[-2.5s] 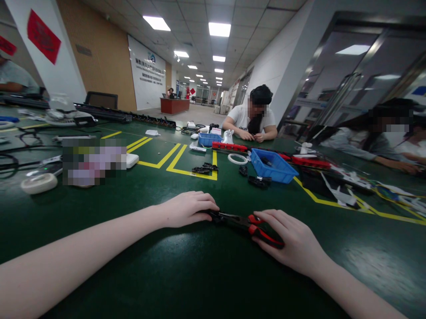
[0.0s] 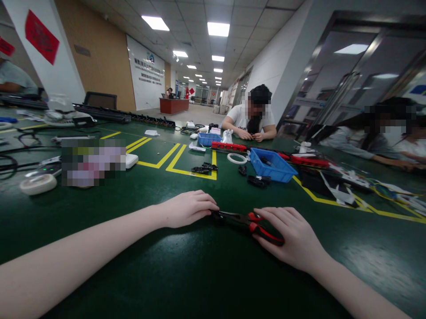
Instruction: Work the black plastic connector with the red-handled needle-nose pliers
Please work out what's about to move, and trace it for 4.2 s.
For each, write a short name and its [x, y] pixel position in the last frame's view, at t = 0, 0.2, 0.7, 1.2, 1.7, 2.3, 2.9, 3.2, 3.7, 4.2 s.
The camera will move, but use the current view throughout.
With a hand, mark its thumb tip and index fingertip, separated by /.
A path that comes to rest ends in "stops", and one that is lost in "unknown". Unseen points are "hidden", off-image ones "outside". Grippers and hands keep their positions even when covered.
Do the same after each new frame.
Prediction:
left hand: [209, 213]/[219, 212] [209, 212]/[219, 212] [207, 211]/[220, 213] [205, 212]/[218, 216] [207, 223]/[219, 219] [210, 230]/[218, 215] [213, 231]/[221, 217] stops

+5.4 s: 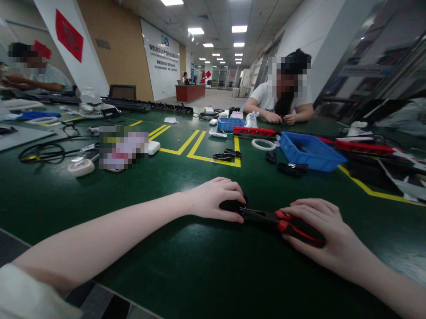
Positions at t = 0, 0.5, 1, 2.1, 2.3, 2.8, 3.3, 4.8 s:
left hand: [241, 222]/[247, 207] [239, 216]/[245, 197] [238, 212]/[240, 202] [236, 211]/[237, 204] stops
right hand: [287, 232]/[280, 212] [287, 232]/[281, 212] [289, 229]/[284, 211] [293, 229]/[287, 210] [294, 228]/[288, 208] [288, 229]/[283, 211] [294, 228]/[290, 208] [290, 229]/[285, 210]

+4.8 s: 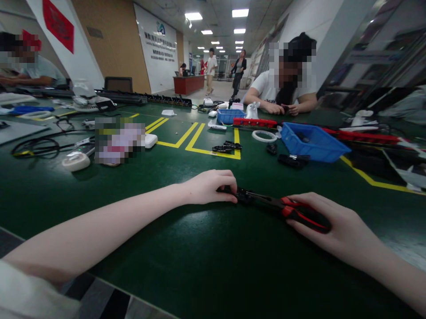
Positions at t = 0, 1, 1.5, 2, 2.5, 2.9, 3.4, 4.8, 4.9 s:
red-handled needle-nose pliers: [285, 206] [292, 206] [291, 212] [288, 214] [298, 217] [299, 215] [297, 215] stops
black plastic connector: [235, 193] [237, 197] [238, 205] [240, 208] [246, 209] [245, 205] [243, 203] [243, 210] [245, 208]
left hand: [236, 202]/[234, 196] [236, 207]/[238, 199] [238, 214]/[242, 206] [239, 217]/[239, 212] [245, 219]/[243, 211] [249, 216]/[256, 201] [247, 210]/[255, 202] [241, 214]/[251, 208] [240, 211]/[251, 208]
right hand: [291, 220]/[285, 202] [294, 219]/[287, 199] [292, 224]/[284, 205] [296, 224]/[284, 203] [297, 227]/[294, 209] [298, 225]/[295, 208] [298, 224]/[294, 208] [295, 224]/[289, 202] [296, 222]/[290, 197]

